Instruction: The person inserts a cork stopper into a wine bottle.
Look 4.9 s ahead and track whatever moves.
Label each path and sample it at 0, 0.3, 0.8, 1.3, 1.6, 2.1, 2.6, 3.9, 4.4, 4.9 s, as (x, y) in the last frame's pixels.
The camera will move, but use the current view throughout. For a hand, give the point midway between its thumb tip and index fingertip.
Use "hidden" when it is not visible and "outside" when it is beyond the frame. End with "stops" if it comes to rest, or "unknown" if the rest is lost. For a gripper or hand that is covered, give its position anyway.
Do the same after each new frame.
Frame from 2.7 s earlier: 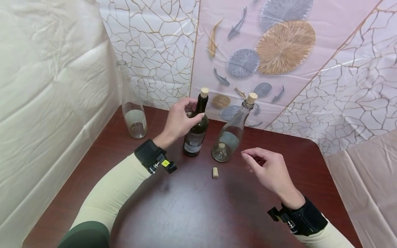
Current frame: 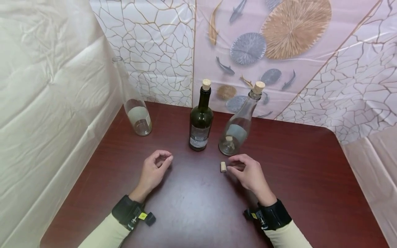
small tan cork stopper: (223, 167) (223, 167) (223, 168) (220, 168) (207, 174) (204, 180) (203, 181) (197, 183) (201, 183) (208, 186)
left hand: (176, 156) (177, 157) (177, 158) (182, 163) (194, 173) (205, 178) (204, 180) (199, 184) (195, 178) (151, 137)
right hand: (232, 164) (226, 166) (224, 168) (221, 167) (212, 171) (211, 176) (210, 175) (205, 183) (209, 183) (216, 186)

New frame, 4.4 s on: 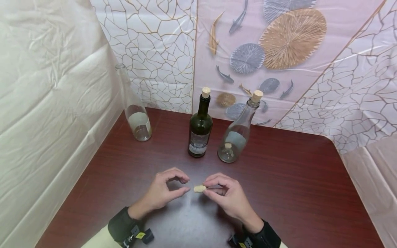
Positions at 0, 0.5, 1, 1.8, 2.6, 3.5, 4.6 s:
small tan cork stopper: (200, 189) (206, 192) (208, 196) (208, 196) (207, 196) (213, 197) (226, 185)
clear glass bottle with pale label: (136, 112) (136, 112) (136, 112) (136, 111) (147, 118) (169, 149) (201, 173)
left hand: (193, 184) (151, 142) (127, 95) (132, 84) (146, 95) (171, 128) (209, 154)
right hand: (207, 189) (214, 192) (216, 195) (216, 195) (216, 195) (220, 195) (234, 182)

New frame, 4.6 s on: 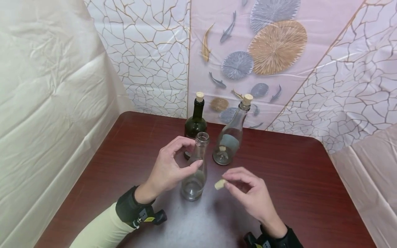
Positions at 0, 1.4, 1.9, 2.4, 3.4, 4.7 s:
small tan cork stopper: (220, 184) (213, 137) (203, 133) (199, 136) (196, 135) (199, 137)
right hand: (228, 181) (216, 133) (206, 127) (204, 135) (200, 137) (206, 133)

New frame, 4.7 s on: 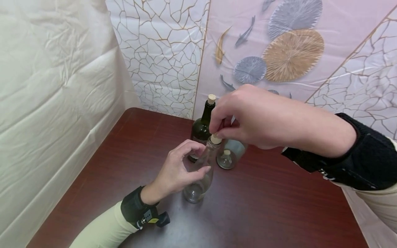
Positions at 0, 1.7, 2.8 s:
small tan cork stopper: (215, 140) hidden (219, 123)
clear glass bottle with pale label: (201, 175) (201, 175) (208, 165)
left hand: (211, 160) (211, 158) (216, 148)

